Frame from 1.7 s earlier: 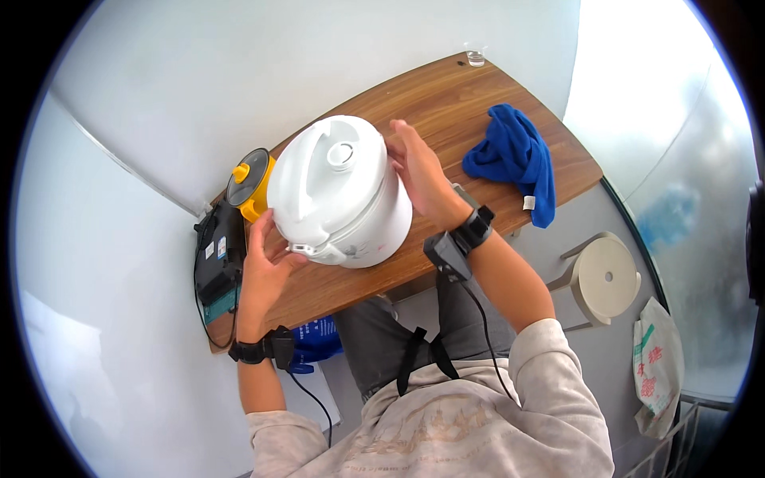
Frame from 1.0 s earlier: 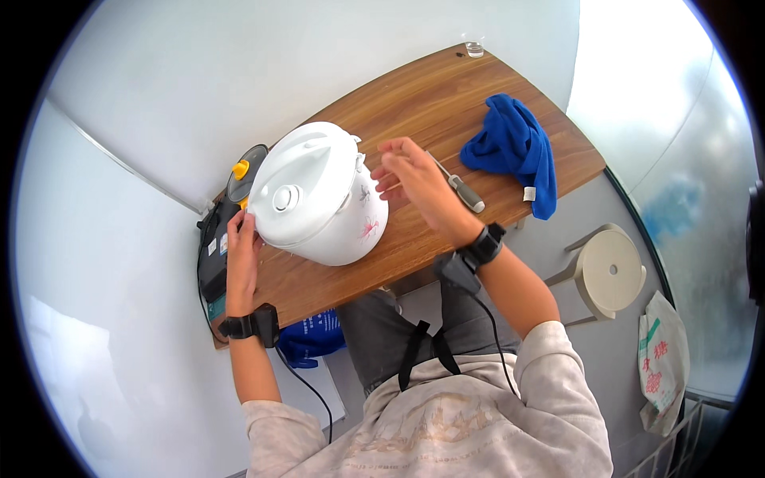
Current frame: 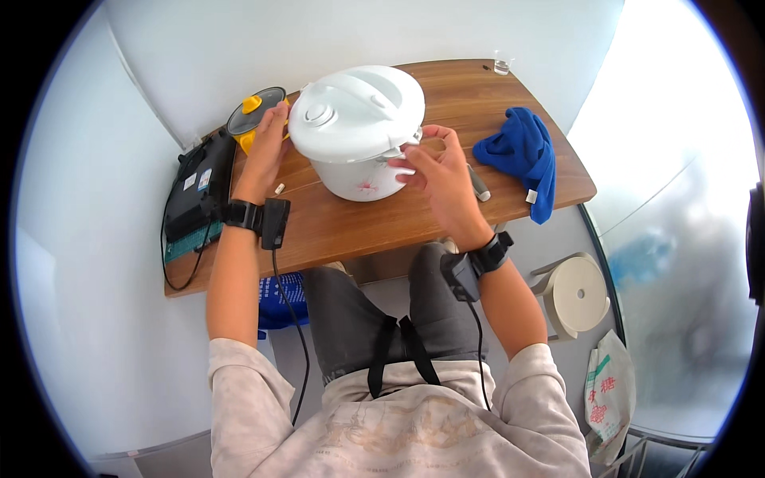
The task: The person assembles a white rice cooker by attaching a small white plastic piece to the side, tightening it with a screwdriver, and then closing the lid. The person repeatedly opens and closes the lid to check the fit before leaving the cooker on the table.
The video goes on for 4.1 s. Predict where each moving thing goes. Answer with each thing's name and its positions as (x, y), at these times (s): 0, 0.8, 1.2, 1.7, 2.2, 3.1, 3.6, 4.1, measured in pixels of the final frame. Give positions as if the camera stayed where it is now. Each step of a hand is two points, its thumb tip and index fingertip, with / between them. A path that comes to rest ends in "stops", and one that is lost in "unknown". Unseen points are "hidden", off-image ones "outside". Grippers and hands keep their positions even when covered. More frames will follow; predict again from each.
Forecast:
white rice cooker body: (362, 170) (360, 161) (363, 160) (369, 161) (370, 161) (374, 143) stops
white rice cooker lid: (356, 112) (358, 102) (360, 100) (364, 103) (363, 108) (412, 20) (418, 32) (415, 35)
left hand: (284, 104)/(297, 107) (299, 105)/(297, 114) (290, 116)/(301, 111) (297, 105)/(312, 98) (303, 109)/(316, 101) (307, 113)/(319, 103) stops
right hand: (409, 146)/(418, 132) (422, 111)/(421, 109) (424, 114)/(423, 111) (421, 103)/(424, 96) (368, 93)/(366, 65) (436, 19)/(424, 16) (440, 42)/(433, 35) (439, 58)/(433, 42)

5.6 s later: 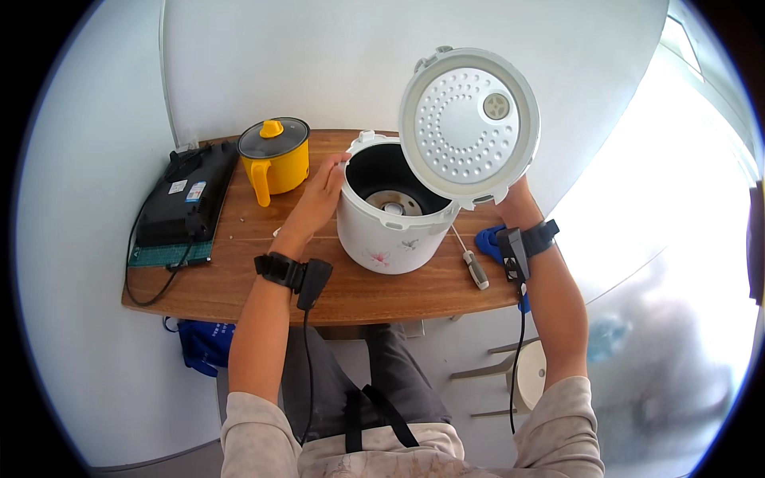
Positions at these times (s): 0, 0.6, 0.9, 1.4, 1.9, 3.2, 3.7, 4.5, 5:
white rice cooker body: (394, 215) (398, 216) (397, 218) (394, 226) (395, 230) (394, 234) (395, 225) (392, 237) (399, 243)
white rice cooker lid: (469, 124) (455, 125) (422, 145) (406, 160) (400, 163) (401, 169) (418, 157) (405, 180) (422, 184)
left hand: (339, 167)/(350, 157) (342, 165)/(348, 153) (343, 165)/(348, 152) (333, 163)/(349, 166) (335, 164)/(351, 168) (349, 158)/(347, 153) (345, 169)/(348, 155) (342, 171)/(346, 156) (360, 188)/(353, 170)
right hand: (488, 148)/(480, 136) (473, 119)/(478, 98) (440, 132)/(441, 110) (421, 143)/(421, 122) (417, 148)/(413, 126) (418, 151)/(413, 128) (437, 142)/(431, 120) (425, 163)/(421, 139) (443, 169)/(437, 142)

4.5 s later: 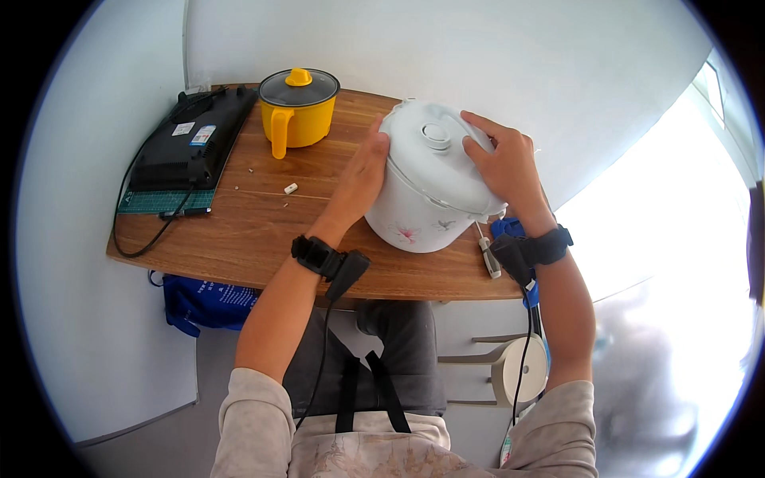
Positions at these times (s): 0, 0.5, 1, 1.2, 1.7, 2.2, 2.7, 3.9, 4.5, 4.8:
white rice cooker body: (418, 212) (426, 218) (435, 217) (435, 215) (432, 212) (440, 203) (431, 210) (432, 218) stops
white rice cooker lid: (443, 155) (459, 162) (482, 172) (485, 173) (496, 172) (512, 138) (486, 164) (482, 173) stops
left hand: (380, 133)/(380, 118) (397, 154)/(388, 134) (415, 158)/(407, 136) (419, 156)/(418, 128) (424, 179)/(423, 142) (418, 186)/(419, 139) stops
right hand: (468, 142)/(466, 117) (484, 152)/(481, 123) (509, 164)/(498, 135) (513, 166)/(502, 136) (531, 167)/(522, 135) (539, 129)/(526, 122) (516, 148)/(507, 133) (504, 156)/(504, 135) stops

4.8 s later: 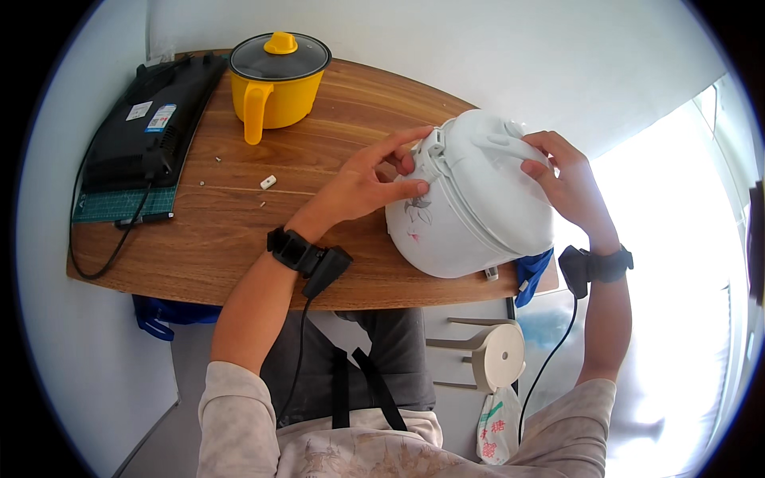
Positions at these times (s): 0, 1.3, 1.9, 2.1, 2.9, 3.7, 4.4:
white rice cooker body: (441, 229) (440, 229) (439, 230) (441, 229) (442, 229) (450, 217) (442, 224)
white rice cooker lid: (497, 180) (498, 182) (498, 181) (504, 178) (507, 181) (541, 169) (501, 181)
right hand: (525, 162)/(526, 143) (523, 162)/(523, 144) (525, 158)/(525, 143) (529, 155)/(527, 140) (532, 156)/(532, 142) (572, 161)/(569, 139) (540, 180)/(525, 159)

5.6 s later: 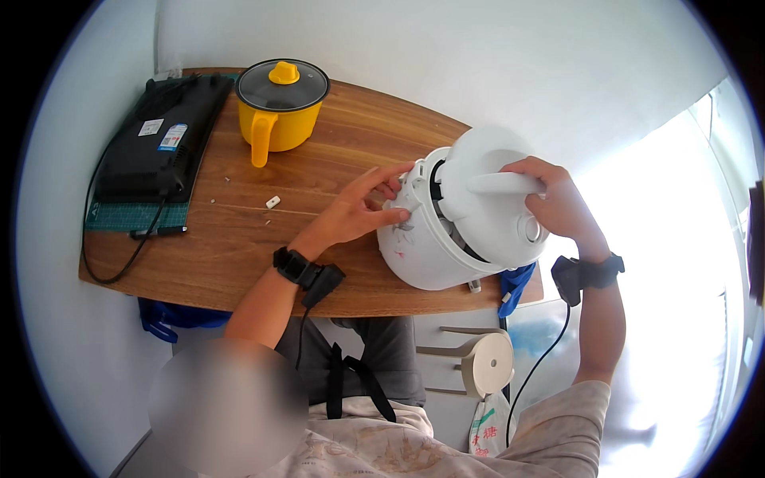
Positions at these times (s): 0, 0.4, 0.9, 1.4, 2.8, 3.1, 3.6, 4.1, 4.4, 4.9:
white rice cooker body: (428, 243) (426, 243) (425, 243) (427, 242) (438, 259) (446, 260) (432, 252) (427, 253) (430, 256) (432, 256)
white rice cooker lid: (494, 195) (478, 197) (481, 200) (483, 201) (468, 199) (479, 199) (460, 184) (451, 179) stops
left hand: (405, 218)/(410, 165) (409, 219)/(413, 166) (410, 220)/(415, 166) (407, 219)/(412, 166) (421, 161)/(411, 137) (405, 151)/(409, 131) (405, 246)/(390, 187) (392, 279)/(401, 218) (388, 270)/(402, 222) (403, 250)/(395, 212)
right hand: (533, 198)/(507, 171) (515, 195)/(488, 166) (517, 198)/(489, 167) (518, 197)/(491, 164) (535, 225)/(547, 207) (510, 243)/(525, 222) (510, 187)/(496, 160) (502, 162)/(480, 144) (503, 168)/(482, 149) (495, 175)/(485, 152)

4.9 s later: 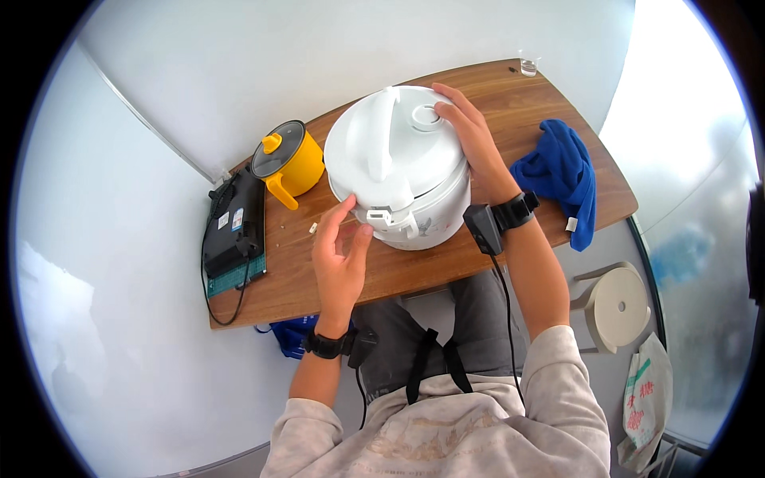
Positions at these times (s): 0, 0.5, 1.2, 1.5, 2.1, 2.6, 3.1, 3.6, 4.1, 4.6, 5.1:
left hand: (370, 225)/(353, 199) (369, 239)/(347, 216) (373, 236)/(338, 193) (379, 235)/(340, 184) (385, 242)/(343, 200) (384, 244)/(336, 205) (391, 245)/(346, 202) (389, 244)/(346, 203) (390, 247)/(339, 204) (391, 249)/(350, 215) (393, 247)/(350, 208)
right hand: (438, 106)/(432, 91) (441, 112)/(431, 92) (461, 121)/(443, 95) (469, 121)/(447, 95) (472, 130)/(442, 98) (466, 136)/(437, 101) (466, 130)/(441, 98) (463, 130)/(441, 98) (462, 136)/(438, 100) stops

